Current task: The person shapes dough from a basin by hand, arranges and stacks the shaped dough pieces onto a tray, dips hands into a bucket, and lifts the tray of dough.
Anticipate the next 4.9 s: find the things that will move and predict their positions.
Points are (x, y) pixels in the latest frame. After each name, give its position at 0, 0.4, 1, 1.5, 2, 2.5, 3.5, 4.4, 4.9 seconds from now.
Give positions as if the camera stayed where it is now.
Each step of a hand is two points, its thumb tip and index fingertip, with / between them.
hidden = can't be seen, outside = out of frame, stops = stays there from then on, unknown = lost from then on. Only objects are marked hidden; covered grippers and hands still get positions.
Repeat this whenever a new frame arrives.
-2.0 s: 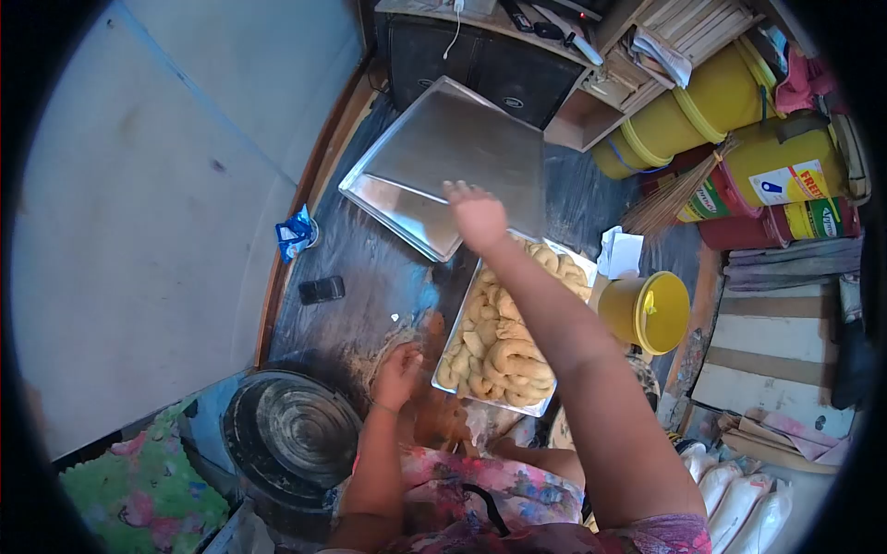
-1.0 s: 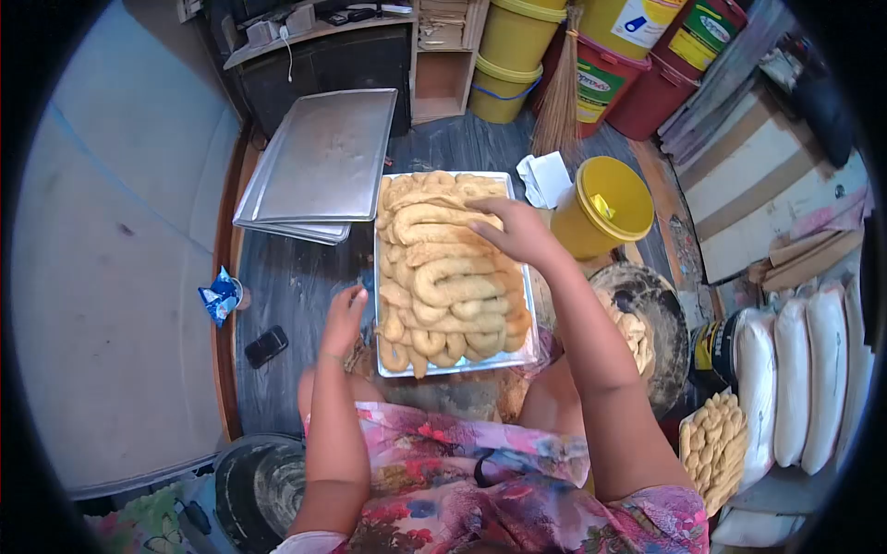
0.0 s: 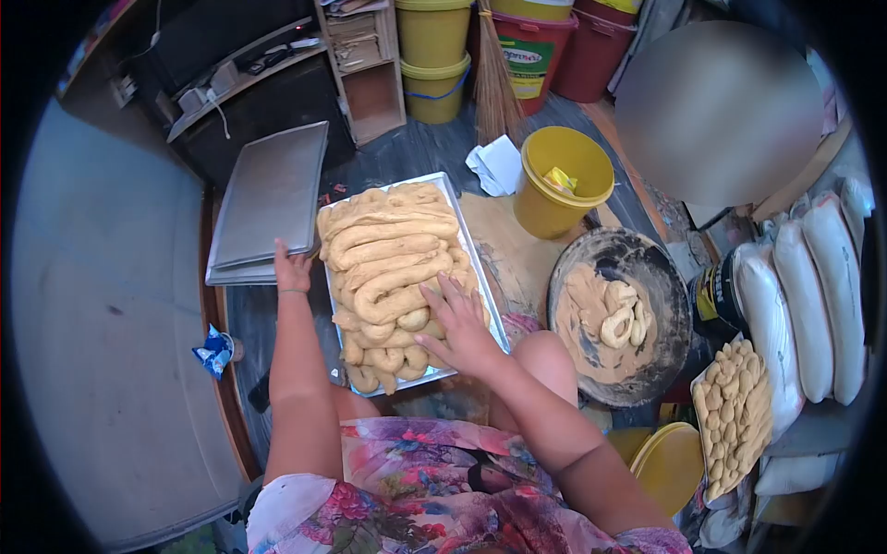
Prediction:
large black basin: (618, 317) (618, 317) (618, 317) (617, 321) (605, 340) (615, 330) (634, 319) stops
long thick dough rope: (617, 327) (617, 327) (617, 327) (617, 327) (617, 327) (617, 327) (619, 339) (693, 300) (625, 344)
left hand: (274, 240)/(286, 241) (276, 251)/(278, 250) (549, 349)/(537, 317) (653, 354)/(650, 330) (617, 314)/(609, 298) (625, 283)/(618, 266) (625, 293)/(619, 276) (629, 348)/(634, 335) (607, 328)/(608, 307)
right hand: (419, 339)/(425, 287) (428, 333)/(436, 282) (549, 308)/(566, 276) (578, 393)/(581, 382) (571, 419)/(571, 408) (557, 317)/(546, 317) (623, 355)/(631, 348) (663, 338)/(663, 328) (594, 365)/(595, 361)

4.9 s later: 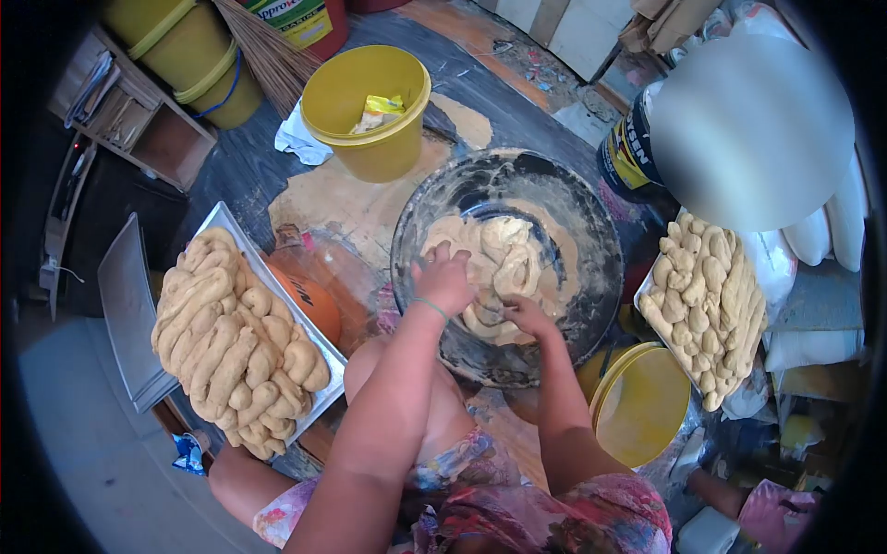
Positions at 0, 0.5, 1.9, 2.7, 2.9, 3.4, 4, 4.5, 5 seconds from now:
long thick dough rope: (493, 313) (483, 279) (483, 279) (499, 326) (484, 320) (475, 331) (480, 319) (488, 370) (483, 397)
left hand: (469, 288)/(463, 257) (423, 222)/(410, 203) (433, 220)/(422, 202) (454, 229)/(449, 218) (458, 233)/(455, 223) (454, 237)/(453, 230) (478, 250)/(472, 242) (517, 283)/(497, 303) (528, 284)/(543, 303)
right hand: (499, 311)/(501, 302) (460, 260)/(460, 250) (430, 242)/(441, 228) (535, 311)/(538, 306) (495, 334)/(503, 328) (485, 320)/(482, 319) (450, 320)/(451, 300) (546, 289)/(522, 296) (537, 276)/(550, 258)

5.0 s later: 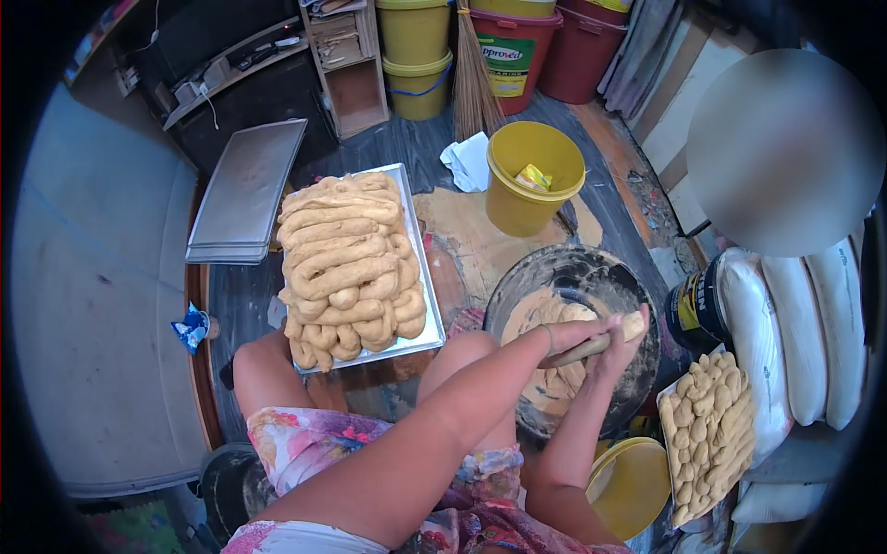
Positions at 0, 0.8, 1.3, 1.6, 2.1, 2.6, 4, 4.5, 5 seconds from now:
long thick dough rope: (593, 343) (559, 321) (549, 332) (541, 343) (549, 336) (434, 325) (273, 245) (287, 263) (312, 239)
left hand: (616, 320)/(612, 346) (601, 299)/(592, 297) (597, 308)/(584, 283) (577, 327)/(582, 308) (562, 331)/(564, 312) (411, 293)/(410, 257) (361, 298)/(345, 297) (298, 200)/(323, 203) (280, 236)/(307, 217)
right hand: (626, 313)/(634, 310) (516, 381)/(525, 370) (509, 351)/(520, 335) (540, 357)/(535, 357) (535, 383)/(544, 385) (552, 336)/(560, 317) (333, 240)/(342, 204) (332, 250)/(338, 223) (345, 222)/(370, 196)

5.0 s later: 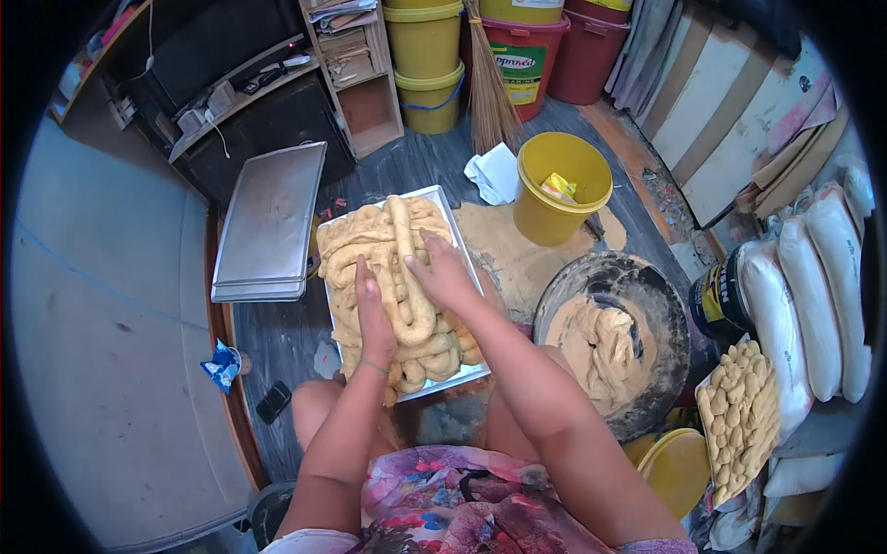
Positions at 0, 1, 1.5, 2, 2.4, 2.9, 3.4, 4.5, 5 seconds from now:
left hand: (345, 284)/(365, 257) (355, 268)/(369, 255) (360, 268)/(375, 257) (360, 269)/(373, 256) (365, 269)/(375, 257) (376, 243)/(366, 228) (393, 227)/(385, 223) (377, 262)/(362, 244) (384, 261)/(377, 238)
right hand: (407, 259)/(427, 229) (411, 253)/(420, 217) (390, 263)/(402, 234) (387, 243)/(383, 223) (394, 256)/(404, 244) (397, 266)/(407, 260) (376, 314)/(391, 259) (385, 252)/(389, 223) (395, 234)/(394, 214)

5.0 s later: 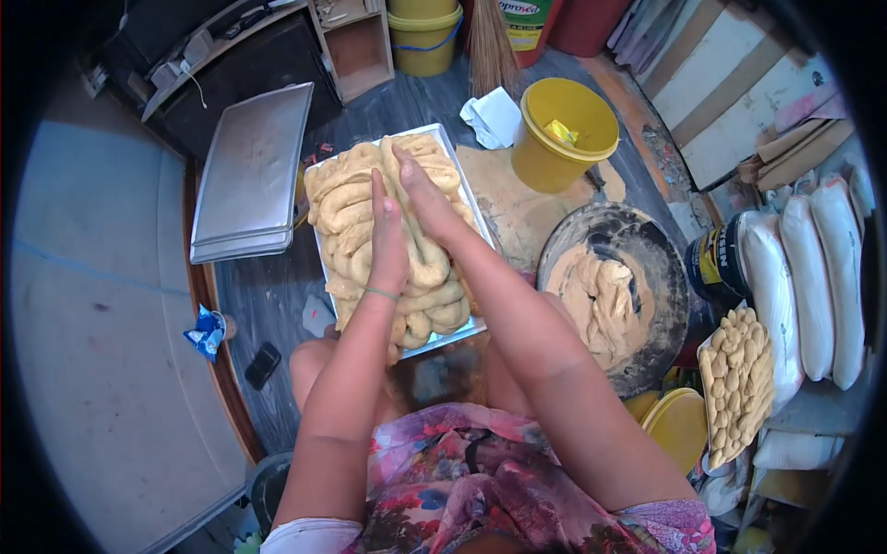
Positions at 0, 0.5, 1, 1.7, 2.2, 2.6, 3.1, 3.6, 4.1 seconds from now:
left hand: (396, 195)/(383, 172) (397, 201)/(386, 179) (366, 185)/(376, 173) (351, 200)/(364, 175) (340, 190)/(356, 175) (370, 233)/(354, 201) (385, 260)/(371, 225) (393, 259)/(372, 222) unknown
right hand: (404, 166)/(399, 147) (404, 170)/(395, 154) (386, 200)/(406, 163) (395, 175)/(404, 151) (394, 176)/(400, 153) (376, 229)/(384, 177) (377, 225)/(382, 178) stops

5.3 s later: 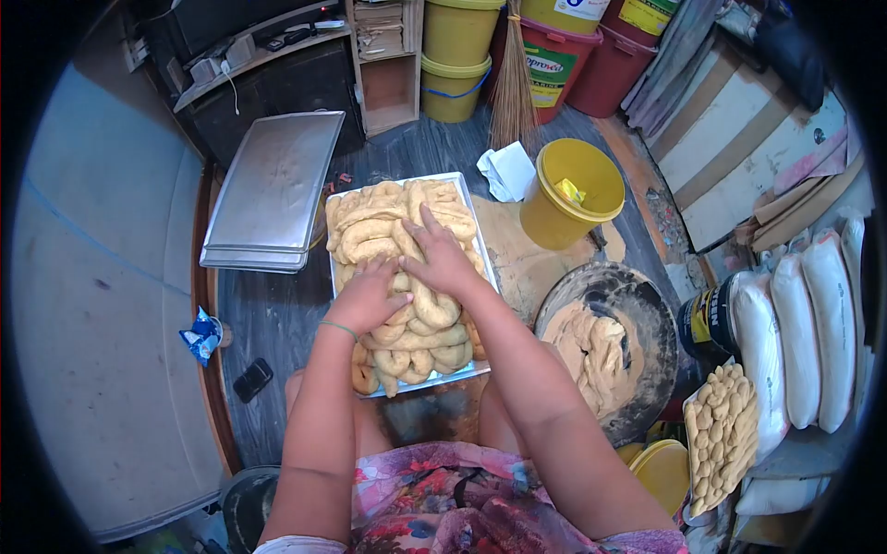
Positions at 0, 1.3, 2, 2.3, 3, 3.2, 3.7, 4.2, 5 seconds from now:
left hand: (410, 299)/(393, 260) (582, 293)/(568, 242) (606, 308)/(593, 291) (610, 309)/(600, 291) (614, 312)/(607, 298) (616, 313)/(609, 300) (613, 319)/(604, 303) (619, 321)/(611, 304) (617, 326)/(608, 311)

